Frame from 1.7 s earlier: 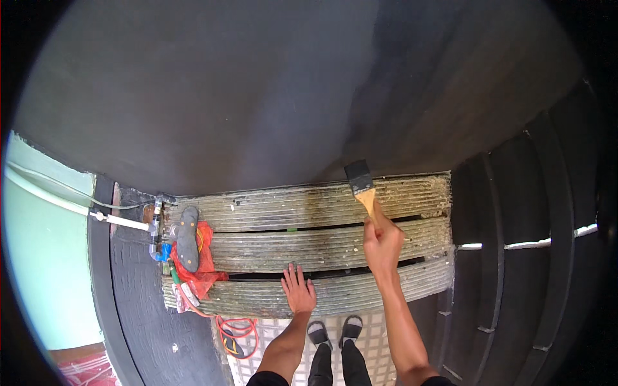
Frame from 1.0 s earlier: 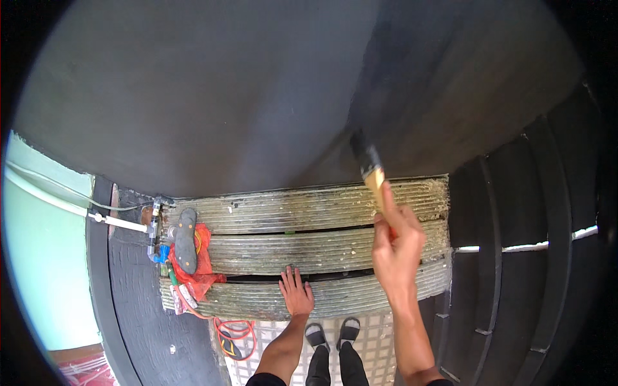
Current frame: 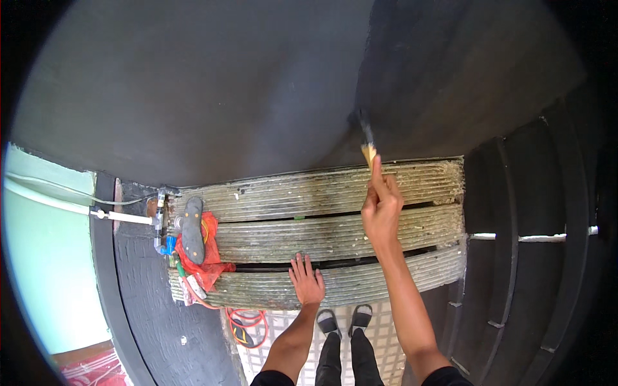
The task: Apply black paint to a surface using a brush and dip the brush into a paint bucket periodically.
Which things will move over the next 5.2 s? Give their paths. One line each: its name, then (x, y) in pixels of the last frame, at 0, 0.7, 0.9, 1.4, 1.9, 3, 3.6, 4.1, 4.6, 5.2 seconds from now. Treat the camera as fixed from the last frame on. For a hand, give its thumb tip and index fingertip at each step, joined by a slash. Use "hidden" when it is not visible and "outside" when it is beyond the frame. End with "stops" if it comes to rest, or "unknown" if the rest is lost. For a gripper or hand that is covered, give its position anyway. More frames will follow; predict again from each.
wooden-handled paintbrush: (368, 148) (370, 167) (367, 189) (372, 165) (365, 184) (376, 169) (378, 176) (377, 180) (426, 192) hidden
right hand: (378, 191)/(380, 155) (374, 200)/(375, 172) (371, 216)/(374, 194) (376, 193)/(384, 175) (367, 200)/(371, 188) (379, 199)/(382, 180) (380, 203)/(384, 185) (381, 206)/(385, 189) (433, 231)/(434, 208) unknown

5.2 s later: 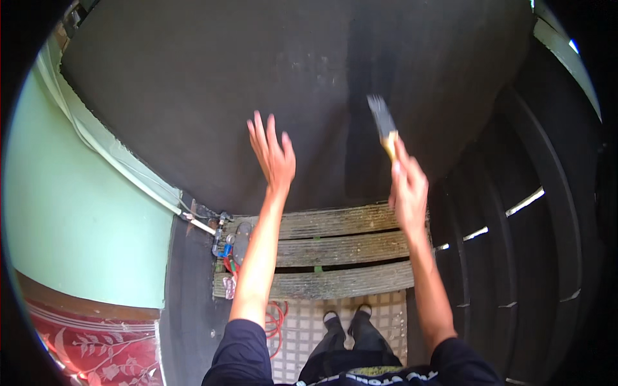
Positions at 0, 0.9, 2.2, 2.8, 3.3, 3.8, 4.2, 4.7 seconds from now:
wooden-handled paintbrush: (389, 139) (368, 146) (374, 158) (374, 139) (417, 10) (380, 133) (373, 122) (367, 156)
left hand: (285, 139)/(273, 120) (279, 83)/(265, 64) unknown
right hand: (391, 171)/(398, 144) (370, 173)/(371, 149) (379, 175)/(381, 149) (383, 165)/(382, 138) (435, 34)/(423, 7) (396, 152)/(386, 125) (377, 153)/(378, 124) (374, 183)/(371, 159)

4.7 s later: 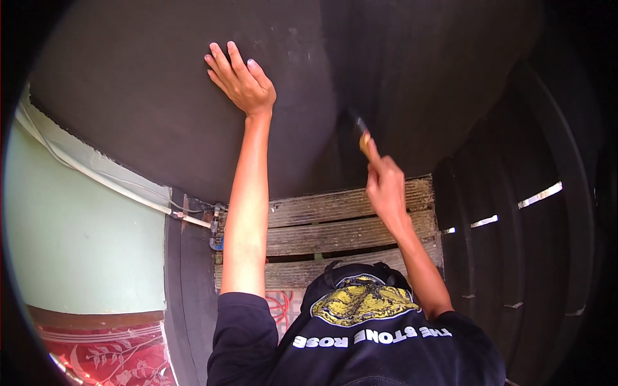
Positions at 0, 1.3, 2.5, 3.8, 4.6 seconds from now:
wooden-handled paintbrush: (365, 138) (352, 166) (359, 120) (385, 52) (387, 226)
right hand: (374, 169)/(369, 141) (359, 193)/(358, 162) (363, 135)/(355, 142) (395, 100)/(393, 60) (389, 233)/(385, 234)

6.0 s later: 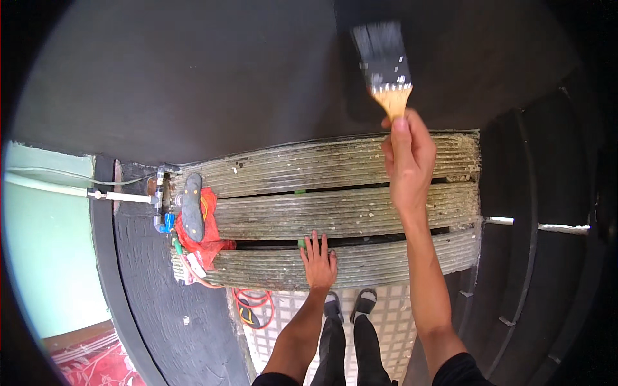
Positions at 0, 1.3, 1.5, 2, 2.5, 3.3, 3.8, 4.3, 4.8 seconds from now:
wooden-handled paintbrush: (391, 92) (377, 137) (372, 163) (392, 86) (389, 73) (408, 59) (373, 150) (386, 42) (376, 151)
right hand: (389, 123)/(377, 138) (380, 154)/(373, 171) (380, 170)/(373, 185) (397, 109)/(386, 136) (392, 99)/(380, 125) (414, 89)/(391, 122) (377, 161)/(373, 182) (391, 77)/(366, 90) (378, 167)/(366, 171)

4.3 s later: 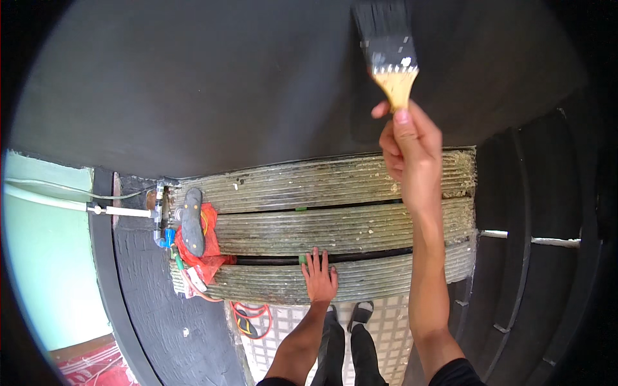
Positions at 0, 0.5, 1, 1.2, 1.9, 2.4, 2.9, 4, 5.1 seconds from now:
wooden-handled paintbrush: (394, 74) (373, 172) (378, 149) (371, 169) (434, 68) (372, 194) (414, 337) (284, 385) outside
right hand: (397, 112)/(371, 122) (375, 188)/(363, 191) (377, 167)/(375, 168) (373, 188)/(374, 190) (448, 116)/(418, 129) (380, 214)/(369, 222) (417, 339)/(413, 348) outside/(288, 380) outside

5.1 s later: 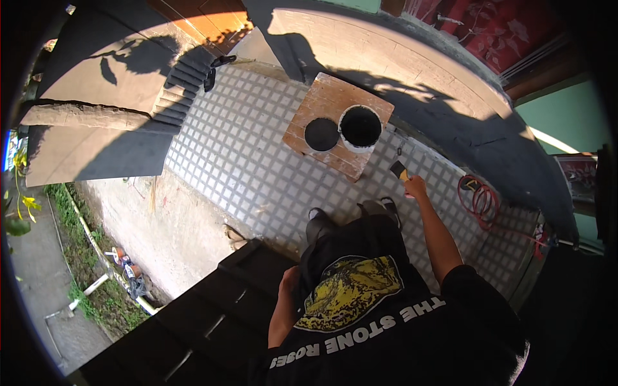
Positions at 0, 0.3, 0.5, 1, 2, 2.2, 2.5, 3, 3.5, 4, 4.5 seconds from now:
wooden-handled paintbrush: (403, 175) (384, 204) (368, 206) (321, 165) (314, 160) (313, 158) (317, 161) (312, 162) (317, 171) (340, 252) (350, 298)
left hand: (296, 268)/(300, 268) (257, 243)/(258, 242) (252, 213)/(254, 212) (295, 154)/(295, 151) (306, 145)/(306, 149) (305, 145)/(305, 149) (305, 145)/(306, 149) (306, 144)/(306, 149) (300, 148)/(301, 152) (254, 166)/(254, 168) (337, 164)/(335, 166)
right hand: (403, 182)/(404, 182) (380, 212)/(380, 215) (369, 211)/(371, 213) (314, 178)/(321, 168) (306, 171)/(315, 161) (306, 169)/(316, 160) (311, 168)/(315, 165) (309, 169)/(308, 166) (312, 178)/(311, 175) (330, 255)/(337, 255) (339, 294)/(342, 298)

